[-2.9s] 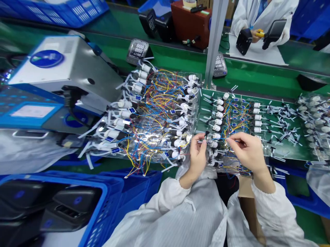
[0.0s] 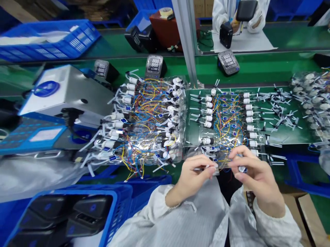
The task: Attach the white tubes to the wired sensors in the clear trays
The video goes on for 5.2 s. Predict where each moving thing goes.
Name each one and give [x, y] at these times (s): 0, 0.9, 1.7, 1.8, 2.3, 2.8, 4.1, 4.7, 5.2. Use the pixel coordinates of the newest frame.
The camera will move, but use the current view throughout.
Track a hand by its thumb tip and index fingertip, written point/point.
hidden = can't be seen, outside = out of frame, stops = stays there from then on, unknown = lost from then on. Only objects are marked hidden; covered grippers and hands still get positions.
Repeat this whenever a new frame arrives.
white pump with wired sensor and tubes: [214, 169] [213, 169] [213, 170] [213, 170] [213, 170] [215, 170] [218, 178] [223, 177] [227, 189]
left hand: [216, 166]/[218, 168] [213, 167]/[214, 169] [215, 171]/[214, 175] [215, 170]/[214, 175] [215, 167]/[214, 172] [214, 172]/[215, 170] [219, 180]/[221, 182] [222, 179]/[223, 180] [227, 197]/[226, 197]
right hand: [234, 173]/[230, 169] [220, 168]/[219, 167] [219, 171]/[218, 170] [220, 171]/[217, 171] [218, 170]/[213, 171] [220, 173]/[217, 172] [223, 180]/[221, 183] [229, 179]/[225, 180] [231, 191]/[225, 185]

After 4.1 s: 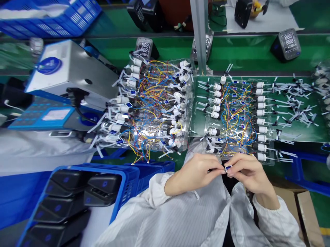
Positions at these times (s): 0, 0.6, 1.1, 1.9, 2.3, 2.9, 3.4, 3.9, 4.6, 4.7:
white pump with wired sensor and tubes: [225, 169] [230, 169] [234, 182] [212, 126] [211, 122] hidden hidden [214, 123] stops
white pump with wired sensor and tubes: [215, 115] [215, 115] [215, 115] [215, 115] [215, 115] [215, 114] [217, 115] [189, 124] [163, 144] [159, 160]
left hand: [226, 172]/[227, 174] [229, 171]/[230, 173] [235, 190]/[233, 189] [206, 119]/[207, 117] [207, 121]/[211, 118] [212, 123]/[212, 114] [211, 123]/[197, 109] [165, 133]/[173, 128] [97, 178]/[129, 165] [54, 212]/[121, 182]
right hand: [230, 172]/[228, 176] [236, 172]/[233, 173] [238, 184]/[232, 177] [242, 113]/[246, 117] [237, 130]/[244, 136] [218, 115]/[215, 114] [219, 117]/[211, 113] [233, 125]/[231, 115] [224, 124]/[219, 110] [234, 115]/[227, 104]

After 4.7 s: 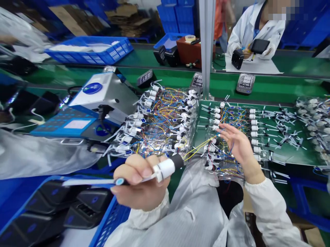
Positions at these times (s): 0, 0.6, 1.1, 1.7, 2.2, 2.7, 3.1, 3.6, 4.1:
white pump with wired sensor and tubes: [166, 169] [194, 167] [229, 175] [222, 172] [221, 173] [222, 175] [222, 176] [220, 176] [225, 183]
left hand: [101, 195]/[139, 182] [190, 158]/[198, 154] [228, 177]/[230, 174] [224, 172]/[223, 172] [222, 174]/[223, 175] [223, 175]/[224, 176] [223, 179]/[223, 175] [219, 177]/[220, 178] [222, 182]/[224, 182]
right hand: [230, 134]/[224, 125] [288, 145]/[290, 139] [258, 186]/[252, 174] [232, 174]/[232, 170] [227, 175]/[224, 172] [227, 179]/[221, 177] [228, 180]/[224, 178] [225, 180]/[221, 176] [230, 184]/[227, 182]

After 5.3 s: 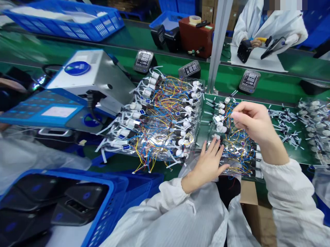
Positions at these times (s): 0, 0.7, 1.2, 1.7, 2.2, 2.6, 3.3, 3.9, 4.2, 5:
white pump with wired sensor and tubes: [219, 123] [219, 123] [220, 125] [222, 138] [215, 148] [214, 150] [213, 154] [216, 157] [222, 167] [231, 173]
left hand: [229, 166]/[225, 147] [228, 165]/[225, 146] [220, 158]/[225, 152] [225, 142]/[222, 136] [204, 154]/[211, 155] [204, 156]/[210, 156] [202, 161]/[209, 161] [193, 166]/[207, 164] [187, 186]/[205, 184] [232, 174]/[235, 177]
right hand: [230, 115]/[233, 120] [231, 128]/[231, 131] [223, 124]/[221, 124] [227, 141]/[222, 136] [238, 136]/[234, 132] [239, 142]/[237, 143] [240, 135]/[236, 136] [257, 136]/[258, 137] [266, 133]/[263, 135] [256, 169]/[253, 160]

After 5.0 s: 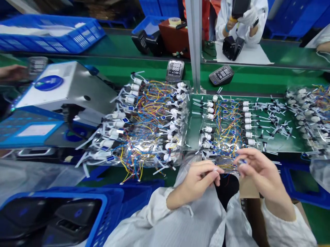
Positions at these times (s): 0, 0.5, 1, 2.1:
left hand: [218, 172]/[223, 175] [219, 171]/[221, 176] [219, 174]/[216, 178] [217, 176]/[218, 176]
right hand: [242, 164]/[238, 155] [227, 171]/[226, 169] [222, 175]/[221, 175] [222, 177]/[221, 178]

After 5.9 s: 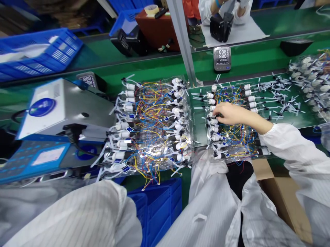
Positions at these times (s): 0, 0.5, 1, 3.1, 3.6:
white pump with wired sensor and tubes: [212, 115] [213, 121] hidden hidden hidden
white pump with wired sensor and tubes: [212, 108] [212, 108] [213, 103] hidden [227, 134]
right hand: [218, 117]/[214, 118] [218, 123]/[216, 125] [210, 105]/[210, 106] [224, 99]/[225, 99] [241, 127]/[232, 117]

